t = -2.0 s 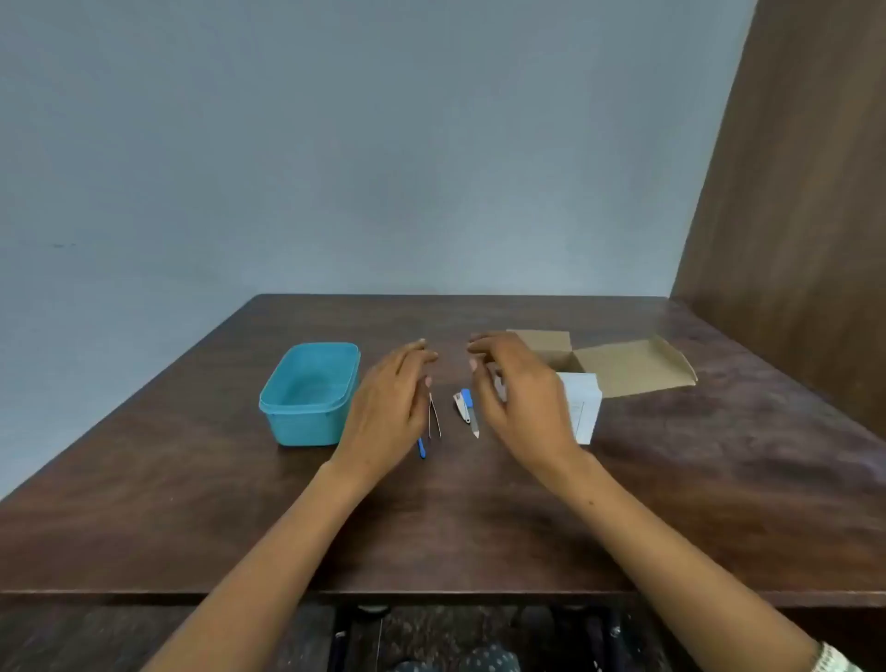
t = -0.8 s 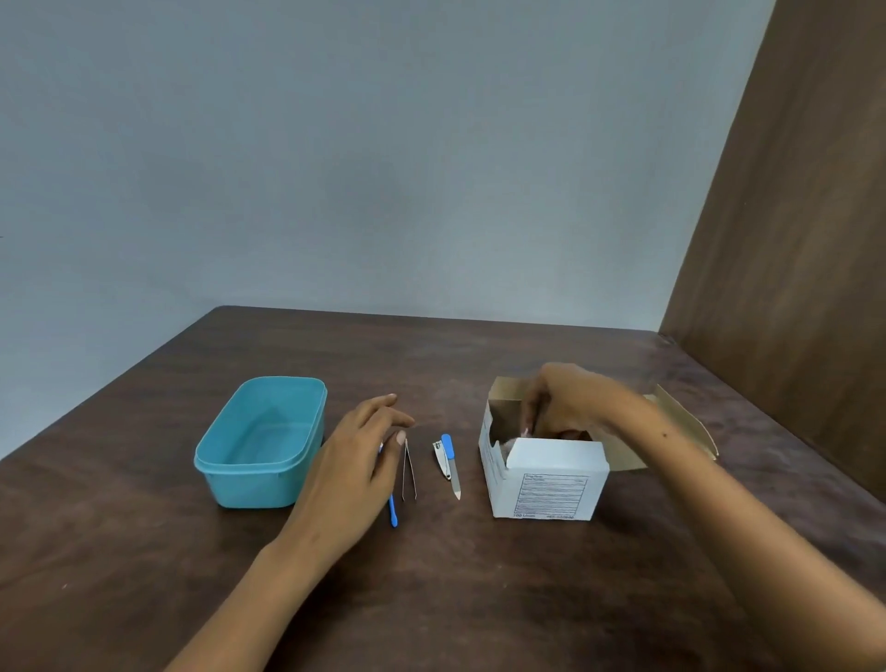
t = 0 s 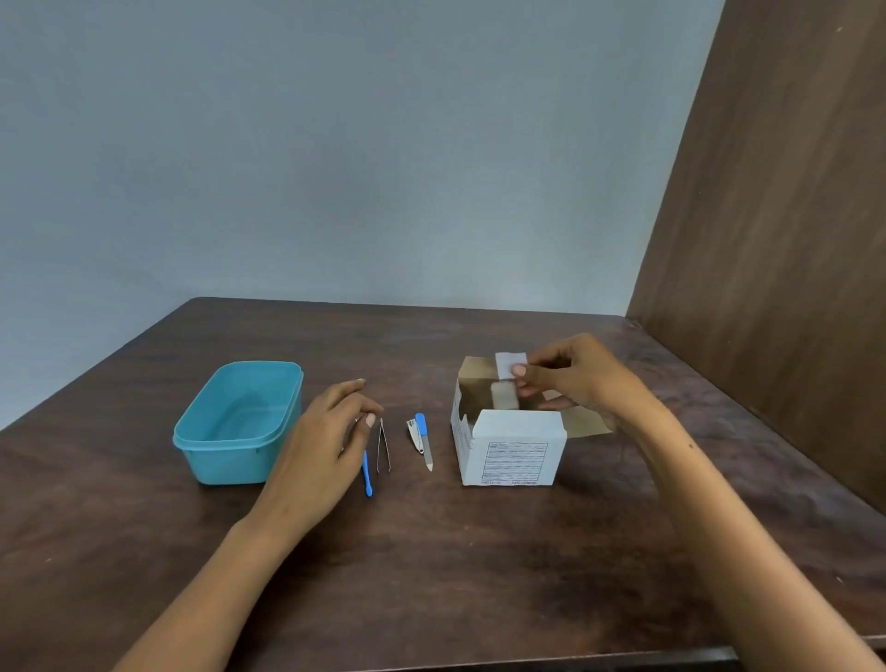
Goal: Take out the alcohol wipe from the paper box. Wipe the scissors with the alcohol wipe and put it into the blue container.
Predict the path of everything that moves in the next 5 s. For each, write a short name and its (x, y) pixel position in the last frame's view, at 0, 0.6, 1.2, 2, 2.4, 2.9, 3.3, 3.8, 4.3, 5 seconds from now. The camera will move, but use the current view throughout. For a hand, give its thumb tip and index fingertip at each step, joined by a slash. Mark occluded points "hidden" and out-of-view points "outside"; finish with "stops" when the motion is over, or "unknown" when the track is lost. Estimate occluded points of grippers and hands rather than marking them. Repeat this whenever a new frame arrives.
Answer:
small white alcohol wipe: (511, 364) (446, 363) (372, 436) (374, 432) (381, 418) (371, 421) (359, 432) (363, 436) (365, 422) (372, 405)
yellow-handled scissors: hidden hidden (332, 453) (334, 448) (338, 422) (353, 416) (361, 409) (359, 401) (378, 430) (371, 421)
left hand: (367, 417)/(382, 414) (360, 413)/(376, 406) (309, 427)/(324, 397) (351, 452)/(336, 448) (318, 408)/(325, 418) (316, 410)/(336, 413) (338, 417)/(349, 420) (325, 407)/(338, 411) (353, 422)/(360, 430) (341, 415)/(353, 422)
right hand: (512, 374)/(511, 374) (451, 364)/(452, 367) (378, 436)/(370, 433) (383, 438)/(379, 437) (381, 417)/(373, 413) (371, 417)/(367, 410) (361, 424)/(357, 416) (370, 427)/(367, 422) (369, 409)/(366, 402) (380, 411)/(372, 396)

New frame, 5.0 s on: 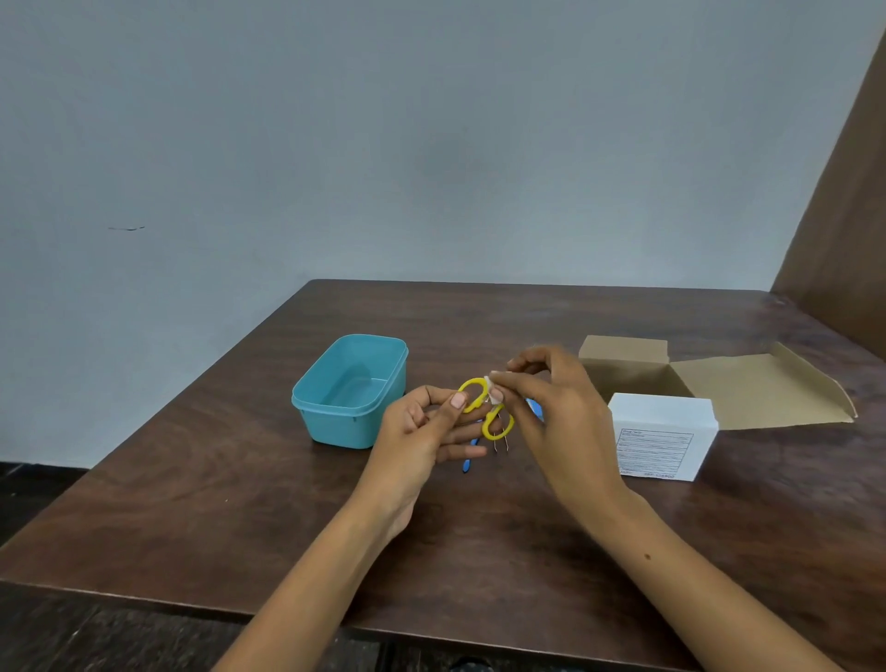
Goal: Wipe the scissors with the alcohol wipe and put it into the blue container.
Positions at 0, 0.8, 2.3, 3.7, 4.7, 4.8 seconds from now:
small white alcohol wipe: (493, 382) (493, 380) (468, 411) (471, 415) (489, 394) (502, 382)
right hand: (501, 389)/(493, 373) (510, 392)/(495, 373) (490, 415)/(467, 405) (499, 438)/(473, 408) (511, 410)/(496, 392) (519, 390)/(508, 382)

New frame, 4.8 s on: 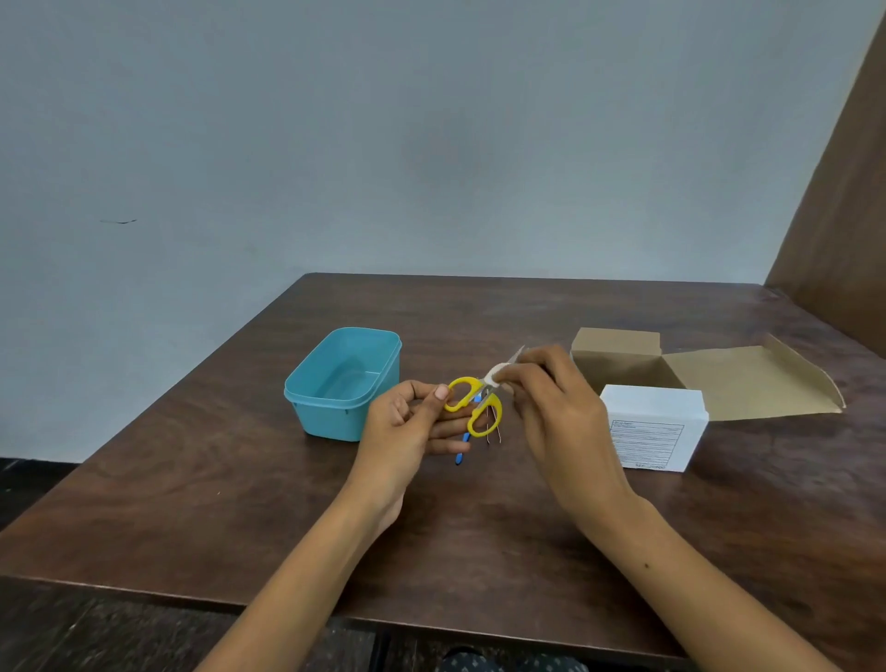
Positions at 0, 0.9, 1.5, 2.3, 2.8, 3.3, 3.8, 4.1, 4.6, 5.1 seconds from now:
small white alcohol wipe: (494, 374) (486, 391) (480, 392) (478, 412) (489, 412) (487, 400) (485, 392) (482, 386) (480, 380) (485, 374)
yellow-handled scissors: (485, 392) (484, 383) (482, 383) (476, 380) (478, 376) (479, 378) (467, 386) (470, 388) (474, 394) (477, 389)
left hand: (446, 384)/(456, 394) (445, 383)/(456, 392) (443, 382)/(451, 390) (434, 379)/(444, 388) (434, 376)/(441, 387) (446, 383)/(456, 392) (490, 413)/(475, 367) (495, 411)/(493, 373) (467, 383)/(498, 382) (459, 376)/(488, 381)
right hand: (511, 382)/(501, 374) (506, 407)/(493, 389) (502, 422)/(486, 397) (507, 441)/(479, 419) (502, 419)/(490, 424) (502, 404)/(488, 400) (496, 396)/(485, 391) (493, 389)/(484, 379) (493, 382)/(480, 371) (498, 385)/(489, 377)

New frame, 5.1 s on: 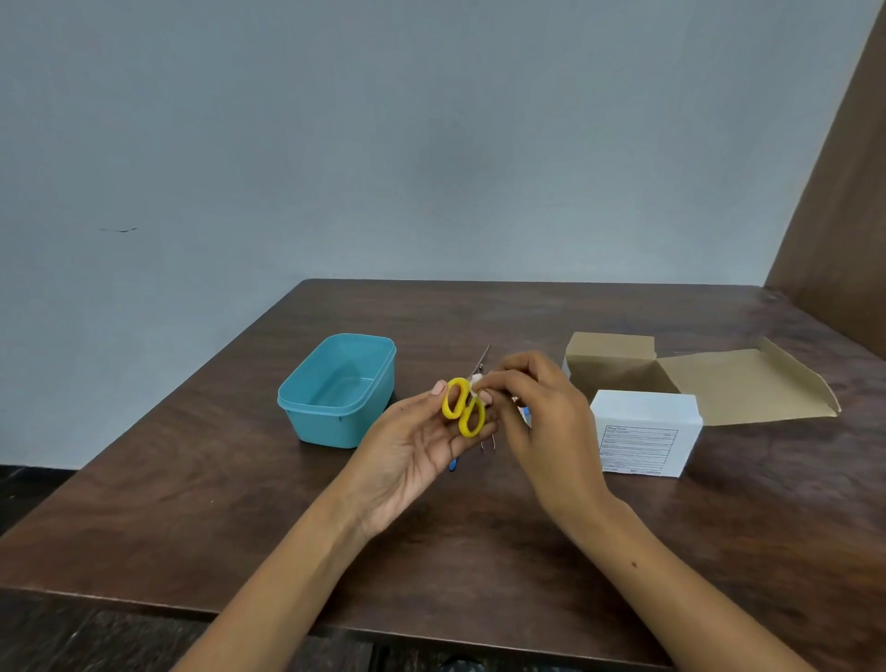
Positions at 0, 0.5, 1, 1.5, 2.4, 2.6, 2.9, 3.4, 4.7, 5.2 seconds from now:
small white alcohol wipe: (476, 380) (460, 397) (467, 379) (450, 406) (467, 398) (480, 388) (475, 387) (477, 390) (502, 375) (507, 366)
yellow-handled scissors: (468, 395) (468, 392) (472, 400) (463, 390) (463, 412) (468, 417) (466, 417) (459, 409) stops
left hand: (449, 382)/(479, 387) (447, 385)/(478, 385) (453, 390)/(485, 392) (438, 376)/(471, 382) (460, 413)/(468, 403) (461, 412)/(471, 404) (458, 410)/(466, 398) stops
right hand: (489, 390)/(480, 382) (474, 395)/(463, 392) (480, 384)/(470, 374) (474, 419)/(453, 402) (487, 428)/(470, 408) (497, 411)/(486, 387) (494, 418)/(481, 392) (493, 413)/(481, 393) (515, 387)/(506, 372) (522, 382)/(511, 360)

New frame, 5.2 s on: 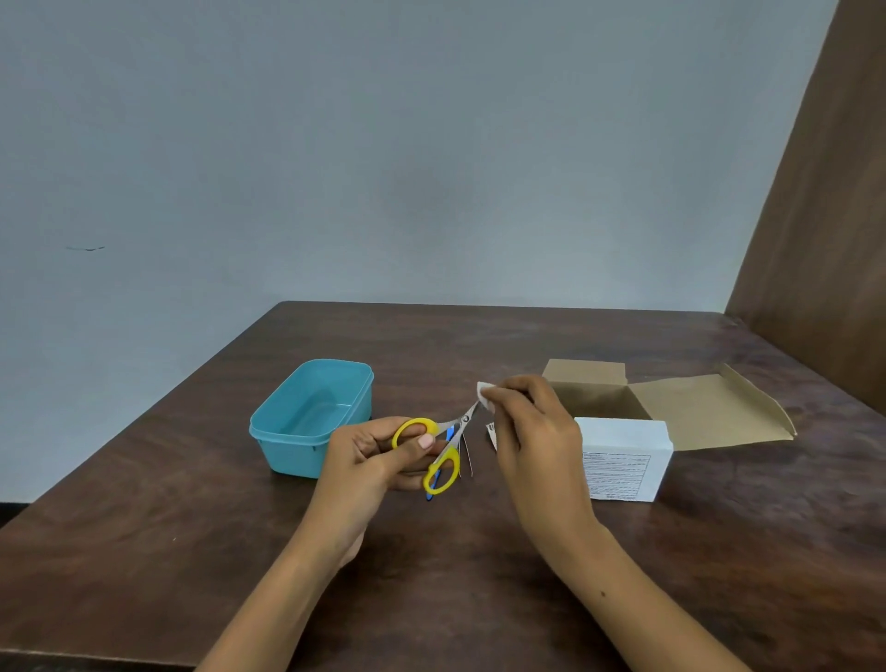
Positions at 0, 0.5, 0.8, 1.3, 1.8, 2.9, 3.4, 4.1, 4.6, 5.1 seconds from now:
small white alcohol wipe: (485, 394) (483, 390) (476, 396) (477, 394) (460, 413) (452, 419) (451, 419) (473, 419) (481, 414) (489, 400)
yellow-handled scissors: (443, 438) (440, 433) (438, 431) (439, 431) (438, 431) (434, 419) stops
left hand: (433, 434)/(445, 424) (424, 432)/(437, 422) (419, 429)/(432, 421) (421, 428)/(436, 419) (409, 458)/(439, 417) (440, 453)/(456, 435) (431, 451)/(449, 429) (415, 454)/(436, 425) (412, 460)/(436, 425) (408, 455)/(432, 422)
right hand: (500, 409)/(489, 388) (502, 407)/(490, 389) (493, 407)/(484, 391) (495, 415)/(483, 396) (475, 421)/(466, 408) (474, 433)/(456, 421) (475, 437)/(458, 424) (496, 438)/(477, 412) (505, 429)/(486, 408) (518, 421)/(495, 393)

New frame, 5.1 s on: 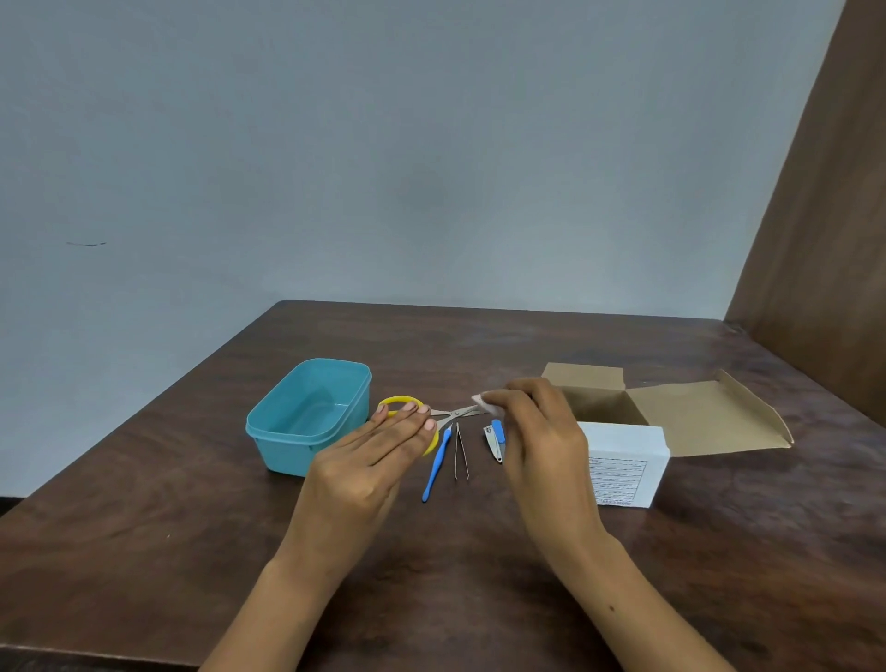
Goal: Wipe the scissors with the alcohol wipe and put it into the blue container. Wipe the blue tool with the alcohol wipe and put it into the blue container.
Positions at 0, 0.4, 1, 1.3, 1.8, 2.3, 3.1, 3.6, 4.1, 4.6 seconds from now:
small white alcohol wipe: (486, 403) (481, 410) (446, 439) (441, 446) (451, 442) (458, 435) (437, 439) (441, 433) (458, 425) (458, 427)
yellow-handled scissors: (433, 417) (431, 424) (418, 402) (424, 421) (424, 417) (399, 398) (321, 390) hidden hidden hidden
slim blue manicure tool: (438, 463) (438, 463) (438, 463) (438, 463) (438, 463) (438, 463) (438, 463) (438, 463) (434, 460) (432, 437)
left hand: (404, 457)/(429, 423) (410, 454)/(428, 422) (396, 410)/(397, 391) (414, 421)/(428, 410) (425, 424)/(445, 430) (375, 396)/(403, 410) (311, 371)/(307, 390) (320, 375)/(320, 376) (450, 463)/(422, 466) (421, 439)/(410, 448)
right hand: (515, 424)/(492, 396) (512, 438)/(490, 415) (450, 440)/(440, 417) (447, 445)/(437, 425) (462, 433)/(450, 420) (468, 428)/(458, 422) (443, 436)/(435, 436) (447, 431)/(439, 431) (464, 419)/(458, 420) (467, 421)/(460, 422)

